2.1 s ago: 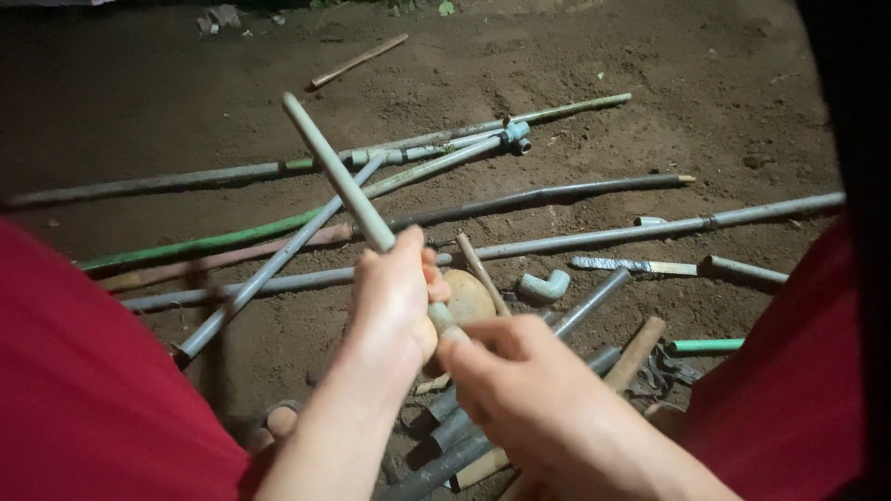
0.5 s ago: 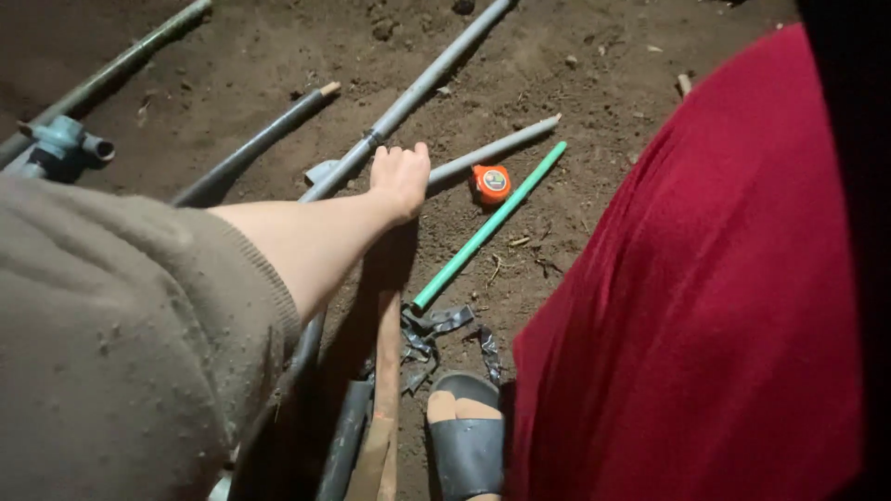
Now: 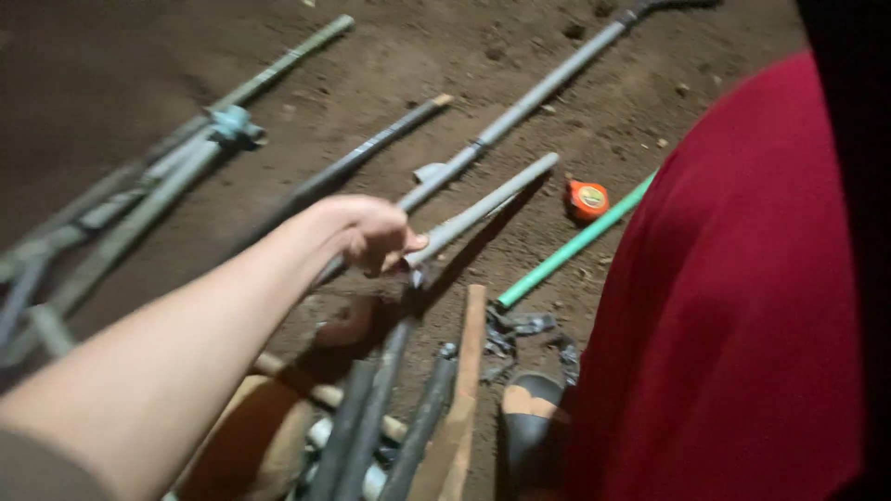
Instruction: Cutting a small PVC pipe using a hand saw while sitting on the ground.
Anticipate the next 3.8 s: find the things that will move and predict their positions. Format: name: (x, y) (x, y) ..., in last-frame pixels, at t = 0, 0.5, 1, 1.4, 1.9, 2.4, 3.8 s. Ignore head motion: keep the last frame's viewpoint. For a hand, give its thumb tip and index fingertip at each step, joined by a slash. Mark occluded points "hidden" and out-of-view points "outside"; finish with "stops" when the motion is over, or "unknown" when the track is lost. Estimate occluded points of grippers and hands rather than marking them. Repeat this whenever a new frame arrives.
grey PVC pipe with flared end: (483, 209) (451, 278) (424, 348) (402, 278) (398, 261) (390, 245) (388, 351)
short light grey PVC pipe: hidden (424, 500) (489, 444) (547, 426) (543, 443) (536, 445) (526, 460)
left hand: (423, 241)/(409, 256) (425, 273)/(447, 267) (425, 362)/(452, 345) (445, 317)/(466, 305) (452, 320)/(459, 308) (456, 326)/(460, 302) (442, 340)/(447, 345)

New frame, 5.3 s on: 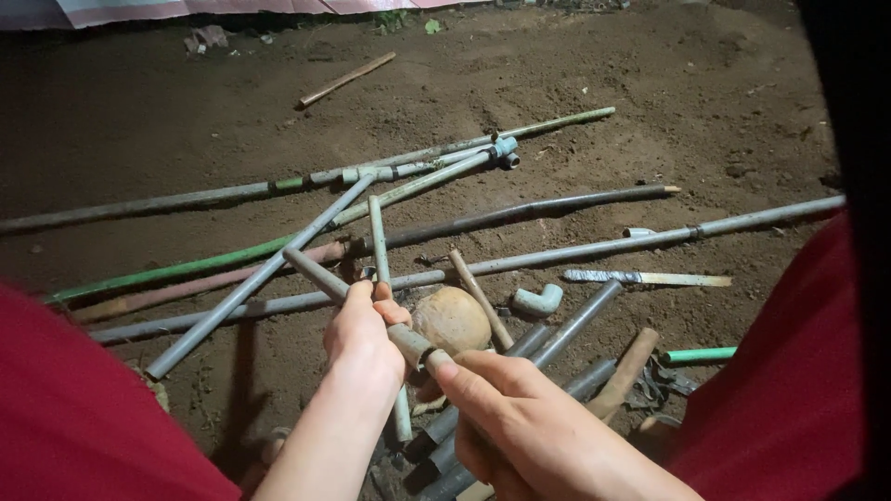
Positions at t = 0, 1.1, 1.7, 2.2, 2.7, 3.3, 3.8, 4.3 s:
grey PVC pipe with flared end: (348, 299) (355, 295) (358, 296) (360, 285) (358, 265) (360, 239) (346, 260) (353, 273)
left hand: (363, 284)/(373, 288) (360, 278)/(379, 287) (363, 277)/(379, 286) (363, 268)/(374, 276) (369, 249)/(367, 262) (376, 226)/(369, 206) (376, 255)/(354, 235) (379, 275)/(367, 256)
right hand: (445, 362)/(418, 411) (447, 370)/(432, 417) (445, 371)/(436, 419) (441, 370)/(439, 420) (444, 362)/(432, 412) (462, 345)/(528, 417) (445, 358)/(429, 395) (441, 397)/(458, 419)

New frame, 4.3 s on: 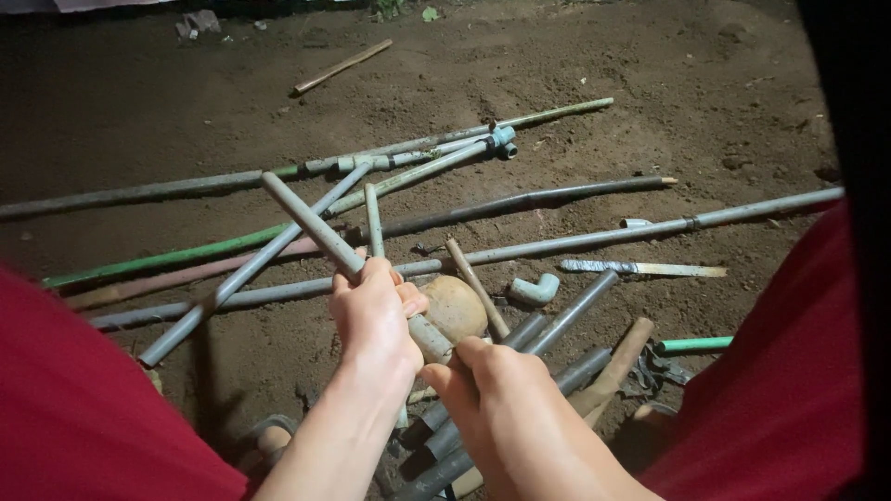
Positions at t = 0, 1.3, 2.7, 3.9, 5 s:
short light grey PVC pipe: (480, 397) (501, 406) (512, 407) (504, 410) (491, 395)
left hand: (378, 266)/(365, 247) (378, 238)/(368, 232) (385, 244)/(370, 225) (376, 248)/(365, 235) (379, 253)/(373, 249)
right hand: (440, 388)/(456, 411) (486, 332)/(452, 374) (476, 356)/(447, 407) (467, 368)/(468, 397) (444, 399)/(488, 435)

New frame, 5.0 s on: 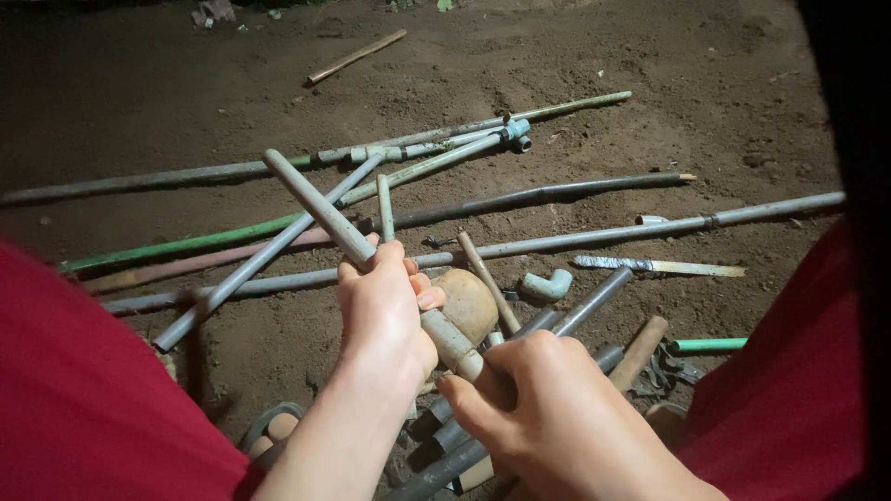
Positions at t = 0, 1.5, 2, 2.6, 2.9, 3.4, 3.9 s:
grey PVC pipe with flared end: (362, 255) (307, 235) (322, 223) (315, 211) (321, 213) (315, 211) (333, 217)
short light grey PVC pipe: (501, 392) (447, 386) (460, 377) stops
left hand: (389, 246)/(382, 242) (302, 215)/(336, 232) (325, 203)/(344, 229) (315, 194)/(339, 225) (321, 196)/(342, 225) (317, 195)/(341, 223) (337, 195)/(351, 233)
right hand: (453, 395)/(498, 433) (432, 410)/(423, 386) (448, 391)/(408, 385) (442, 393)/(402, 369) (440, 395)/(400, 373) (449, 390)/(402, 363) (448, 384)/(405, 373)

